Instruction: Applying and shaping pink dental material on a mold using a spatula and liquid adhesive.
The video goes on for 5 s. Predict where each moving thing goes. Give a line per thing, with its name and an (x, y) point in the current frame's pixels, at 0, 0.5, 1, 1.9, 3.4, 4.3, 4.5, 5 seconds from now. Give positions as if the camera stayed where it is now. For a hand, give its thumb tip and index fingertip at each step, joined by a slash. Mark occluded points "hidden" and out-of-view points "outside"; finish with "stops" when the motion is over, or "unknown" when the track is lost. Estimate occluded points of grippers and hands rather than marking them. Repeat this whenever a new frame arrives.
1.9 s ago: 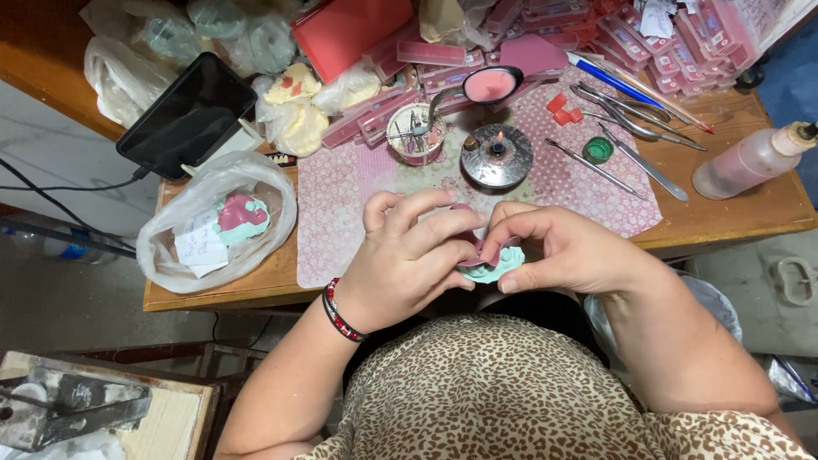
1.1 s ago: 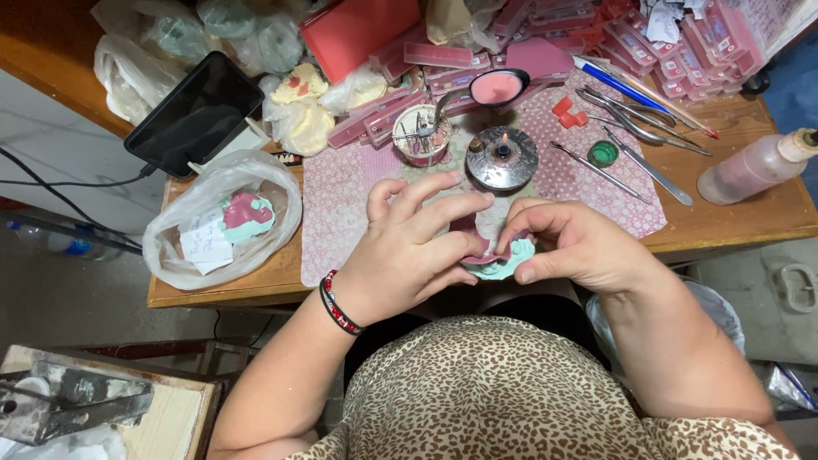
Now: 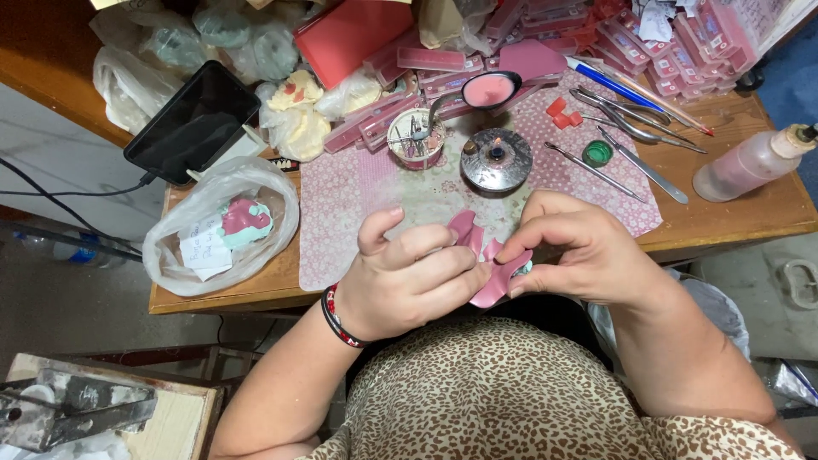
mint dental mold with pink wax sheet: (488, 262) (478, 253) (467, 250) (467, 268) (502, 268) (458, 222) (458, 224) (453, 219)
translucent squeeze-bottle torch: (750, 164) (750, 164) (750, 164) (750, 164) (750, 164) (758, 159) (752, 160) (530, 267)
left hand: (472, 264)/(483, 272) (467, 270)/(451, 201) (457, 259)/(453, 222) (446, 250)/(437, 244) (490, 268)/(500, 275) (464, 240)/(464, 239) (456, 240)/(464, 240) (447, 245)/(450, 255)
right hand: (513, 287)/(502, 255) (505, 272)/(497, 253) (486, 273)/(485, 254) (485, 285)/(483, 265) (524, 272)/(502, 248) (727, 169)/(817, 142) (704, 171)/(773, 152) (507, 306)/(527, 238)

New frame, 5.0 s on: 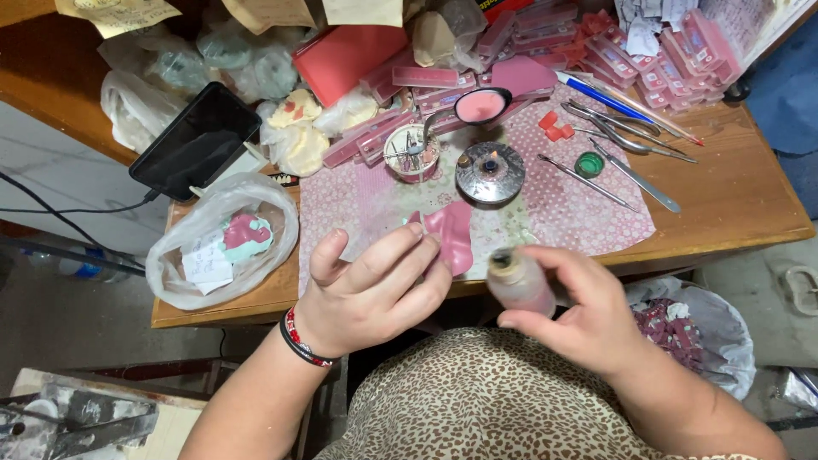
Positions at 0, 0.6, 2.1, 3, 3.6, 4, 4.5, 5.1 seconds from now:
mint dental mold with pink wax sheet: (442, 239) (438, 242) (425, 244) (452, 268) (467, 297) (458, 293) (440, 286) (427, 261)
translucent squeeze-bottle torch: (520, 285) (512, 266) (714, 178) stops
flat-handled metal scalpel: (638, 179) (638, 179) (603, 161) (536, 262) (511, 261) (505, 263) (562, 259) (529, 275)
left hand: (437, 265)/(441, 275) (432, 275)/(437, 278) (409, 276)/(409, 254) (455, 295)/(455, 296) (458, 295)/(448, 231) (457, 278)/(461, 228) (446, 270)/(461, 245) (426, 246)/(443, 233)
right hand: (501, 323)/(520, 255) (494, 299)/(514, 238) (641, 190)/(640, 183) (491, 278)/(517, 253) (470, 284)/(502, 262) (467, 279)/(496, 256) (538, 279)/(543, 262) (489, 268)/(489, 256)

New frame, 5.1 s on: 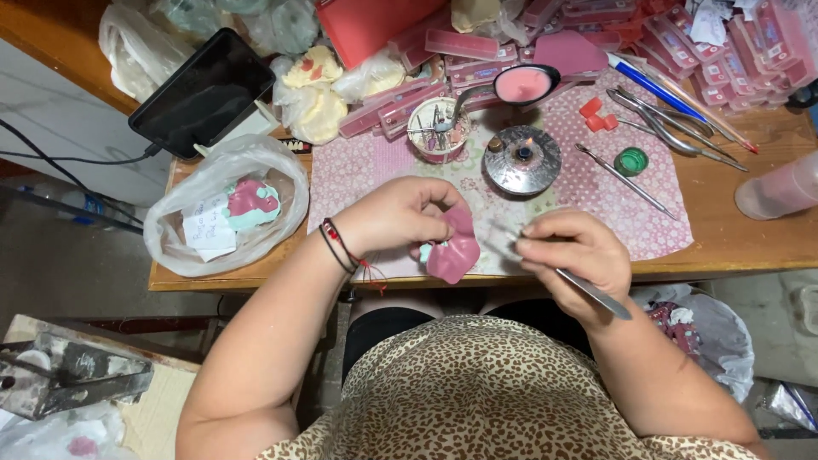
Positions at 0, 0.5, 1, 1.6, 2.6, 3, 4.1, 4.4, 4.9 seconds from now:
mint dental mold with pink wax sheet: (450, 245) (455, 244) (456, 247) (436, 254) (429, 257) (439, 249) (436, 249) (438, 247) (467, 254)
flat-handled metal scalpel: (567, 275) (534, 287) (530, 286) (563, 261) (563, 258) (520, 273) (536, 269) (575, 255) (545, 254)
left hand: (451, 229)/(469, 216) (454, 229)/(471, 222) (451, 231)/(466, 223) (439, 236)/(461, 222) (441, 258)/(460, 228) (445, 254)/(461, 220) (437, 251)/(455, 218) (444, 234)/(460, 217) (468, 236)/(493, 213)
right hand: (519, 260)/(521, 248) (488, 264)/(496, 271) (487, 264)/(493, 271) (508, 242)/(519, 246) (514, 247)/(533, 248) (476, 262)/(489, 267) (492, 259)/(505, 266) (519, 240)/(532, 235) (487, 262)/(526, 243)

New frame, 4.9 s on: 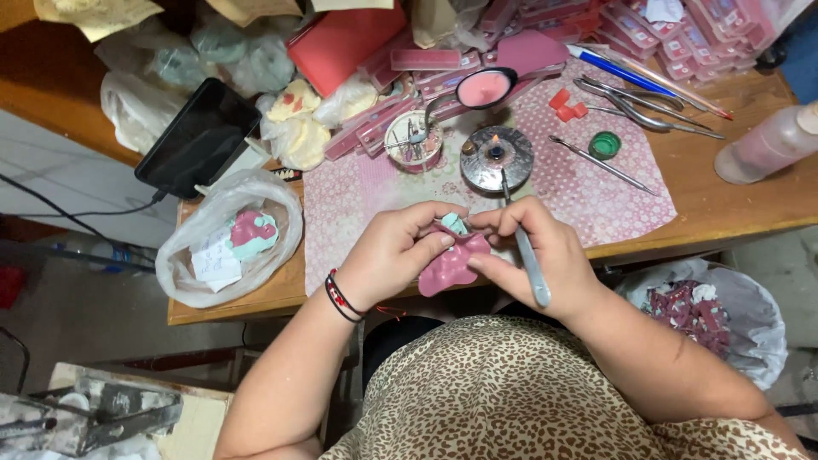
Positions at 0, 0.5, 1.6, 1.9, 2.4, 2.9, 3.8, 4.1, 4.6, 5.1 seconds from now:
mint dental mold with pink wax sheet: (452, 254) (474, 263) (473, 292) (474, 293) (466, 287) (455, 280) (455, 281) (451, 281) (449, 276) (459, 278)
flat-handled metal scalpel: (525, 245) (522, 249) (534, 240) (532, 236) (540, 232) (566, 267) (544, 287) (543, 288) (536, 292) (547, 261)
left hand: (452, 237)/(472, 213) (457, 256)/(481, 234) (457, 268)/(482, 244) (463, 270)/(482, 242) (480, 280)/(473, 241) (465, 276)/(453, 247) (468, 273)/(463, 242) stops
right hand: (471, 259)/(507, 237) (479, 259)/(505, 241) (474, 284)/(504, 254) (474, 274)/(502, 246) (482, 263)/(512, 238) (542, 267)/(514, 243) (482, 284)/(503, 282) (480, 281)/(502, 285) (480, 278)/(500, 285) (470, 253)/(485, 244)

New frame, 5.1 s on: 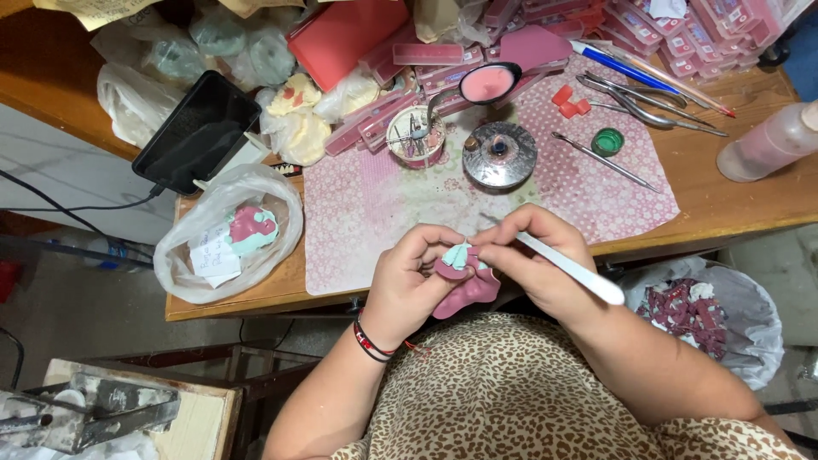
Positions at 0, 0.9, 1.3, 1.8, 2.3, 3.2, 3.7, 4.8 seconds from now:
mint dental mold with pink wax sheet: (464, 275) (468, 266) (450, 294) (457, 264) (452, 249) (452, 256) (414, 276) (441, 249)
translucent squeeze-bottle torch: (769, 144) (769, 144) (775, 145) (771, 153) (525, 274) (730, 170) (721, 152) (721, 152)
flat-handled metal scalpel: (553, 258) outside (811, 240) (794, 227) (595, 303) (768, 240) (775, 232) (518, 268)
left hand: (469, 266)/(461, 239) (475, 254)/(481, 228) (446, 286)/(457, 274) (462, 255)/(455, 211) (443, 237)/(443, 196) (456, 248)/(445, 202) (416, 278)/(425, 229) (441, 243)/(446, 214)
right hand: (475, 249)/(491, 240) outside (757, 176)/outside (745, 169)/(802, 152) (529, 301)/(584, 277) (700, 192)/(787, 197) (772, 170)/(796, 158) (466, 254)/(477, 259)

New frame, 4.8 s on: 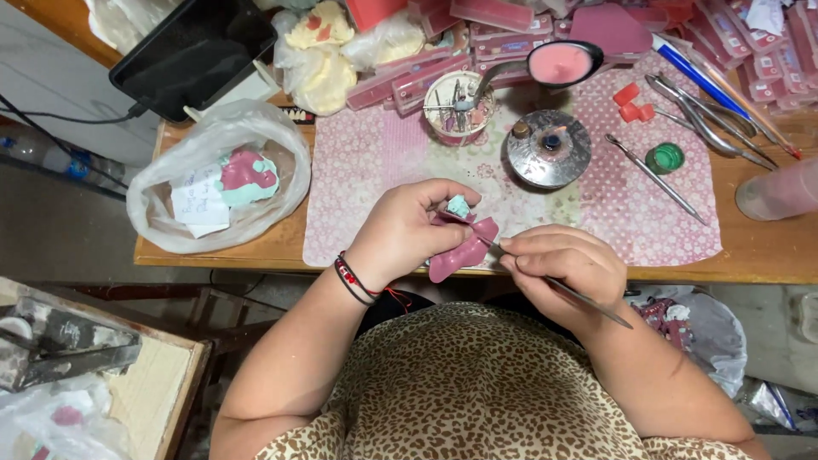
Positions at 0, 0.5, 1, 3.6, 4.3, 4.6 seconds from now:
mint dental mold with pink wax sheet: (463, 239) (460, 240) (460, 241) (436, 230) (442, 205) (439, 207)
translucent squeeze-bottle torch: (782, 193) (782, 193) (782, 193) (773, 197) (537, 255) (524, 252)
flat-handled metal scalpel: (559, 284) (546, 282) (548, 279) (794, 253) (587, 292) (571, 284)
left hand: (464, 233)/(475, 201) (463, 235)/(474, 203) (460, 236)/(472, 206) (442, 219)/(436, 181) (431, 206)/(423, 150) (432, 215)/(421, 155)
right hand: (500, 255)/(513, 264) (493, 250)/(501, 265) (495, 251)/(506, 267) (799, 193)/(752, 207) (517, 296)/(583, 282) (509, 284)/(572, 280)

